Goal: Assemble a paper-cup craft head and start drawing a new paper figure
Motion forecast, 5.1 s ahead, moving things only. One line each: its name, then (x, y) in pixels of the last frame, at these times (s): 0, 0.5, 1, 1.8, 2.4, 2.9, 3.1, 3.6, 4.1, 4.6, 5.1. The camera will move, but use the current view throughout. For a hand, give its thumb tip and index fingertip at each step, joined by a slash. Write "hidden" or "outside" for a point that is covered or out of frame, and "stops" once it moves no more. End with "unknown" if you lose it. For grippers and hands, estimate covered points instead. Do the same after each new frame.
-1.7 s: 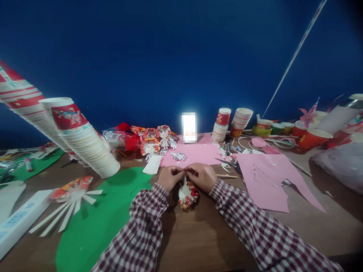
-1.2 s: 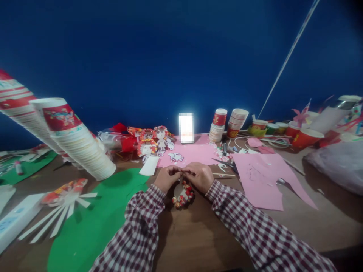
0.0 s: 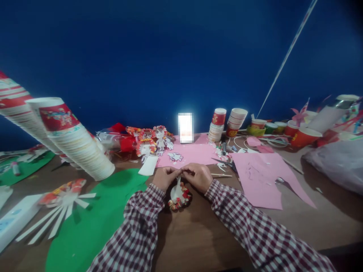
red and white curled paper-cup craft head: (179, 196) (182, 194) (182, 192) (181, 191) (181, 189) stops
left hand: (182, 170)/(181, 174) (182, 172)/(179, 169) (182, 170)/(178, 164) (181, 171)/(176, 163) (181, 167)/(180, 168) (181, 169)/(178, 177) (181, 170)/(180, 174) (181, 172)/(179, 168) (181, 168)/(180, 167) (181, 170)/(180, 177) (182, 172)/(182, 173)

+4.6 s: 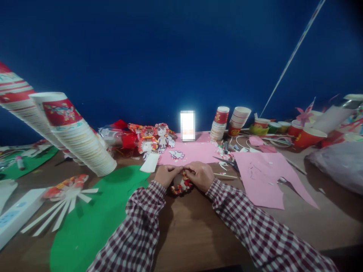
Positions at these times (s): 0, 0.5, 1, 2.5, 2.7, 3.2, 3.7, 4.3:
red and white curled paper-cup craft head: (182, 184) (182, 184) (181, 184) (180, 173) stops
thin wooden stick: (216, 175) (216, 175) (215, 175) (203, 153) (204, 154) (206, 159) stops
left hand: (183, 168)/(181, 174) (183, 169)/(183, 170) (183, 170)/(181, 163) (176, 162)/(171, 157) (177, 162)/(173, 158) stops
right hand: (186, 170)/(183, 170) (186, 170)/(181, 169) (186, 171)/(184, 171) (185, 164)/(183, 162) (187, 161)/(185, 163) (187, 160)/(185, 161) (190, 159)/(188, 158) (190, 162)/(188, 161)

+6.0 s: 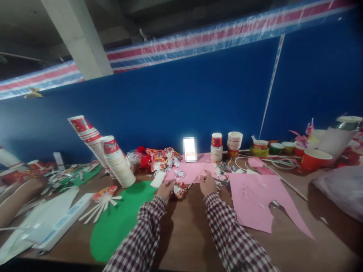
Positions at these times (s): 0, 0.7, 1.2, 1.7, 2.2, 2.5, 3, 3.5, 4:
red and white curled paper-cup craft head: hidden (184, 193) (183, 180) (189, 179) (187, 181) (190, 180) (190, 180) stops
right hand: (202, 176)/(204, 170) (196, 182)/(194, 180) (182, 187)/(189, 172) (188, 180)/(193, 171) (186, 182)/(193, 170) (187, 182)/(193, 172) (186, 183)/(193, 172) (185, 183)/(190, 175) (184, 184)/(189, 176)

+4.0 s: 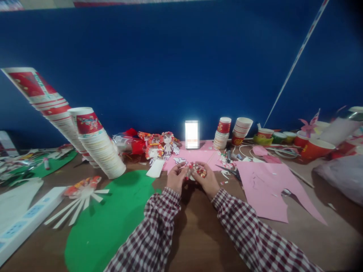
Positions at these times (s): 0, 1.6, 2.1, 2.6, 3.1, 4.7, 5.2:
red and white curled paper-cup craft head: (196, 172) (192, 173) (193, 172) (193, 172) (192, 174) (189, 180) (191, 177)
right hand: (193, 173)/(196, 164) (193, 174)/(196, 163) (195, 172)/(198, 161) (195, 172)/(198, 162) (193, 172)/(195, 167) (190, 178)/(191, 168) (192, 174)/(191, 172)

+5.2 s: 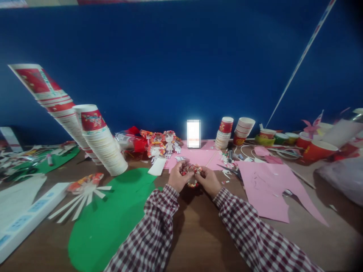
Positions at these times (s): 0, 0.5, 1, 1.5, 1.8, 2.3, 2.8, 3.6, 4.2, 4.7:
left hand: (194, 172)/(189, 160) (193, 170)/(192, 163) (191, 168)/(191, 165) (191, 169)/(192, 165) (195, 173)/(193, 166) (193, 169)/(192, 165) (193, 169)/(192, 164) (188, 166)/(190, 170) (192, 170)/(191, 169) (193, 171)/(191, 169)

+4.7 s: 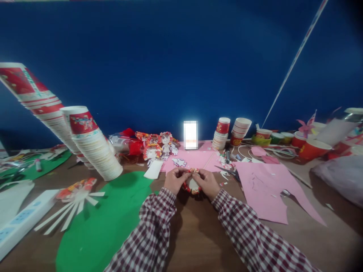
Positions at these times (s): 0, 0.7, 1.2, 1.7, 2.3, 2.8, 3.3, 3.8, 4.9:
red and white curled paper-cup craft head: (193, 183) (192, 182) (192, 183) (192, 183) (192, 187) (192, 187) (192, 188) (192, 188) (194, 173)
left hand: (191, 174)/(189, 172) (191, 174)/(189, 168) (191, 173)/(189, 166) (192, 175)/(190, 163) (189, 173)/(190, 168) stops
right hand: (192, 174)/(190, 175) (193, 173)/(192, 176) (191, 177)/(189, 177) (192, 176)/(191, 176) (189, 178)/(187, 178) (190, 178)/(187, 178) (190, 178)/(187, 178) (189, 178)/(187, 178) (198, 169)/(199, 169)

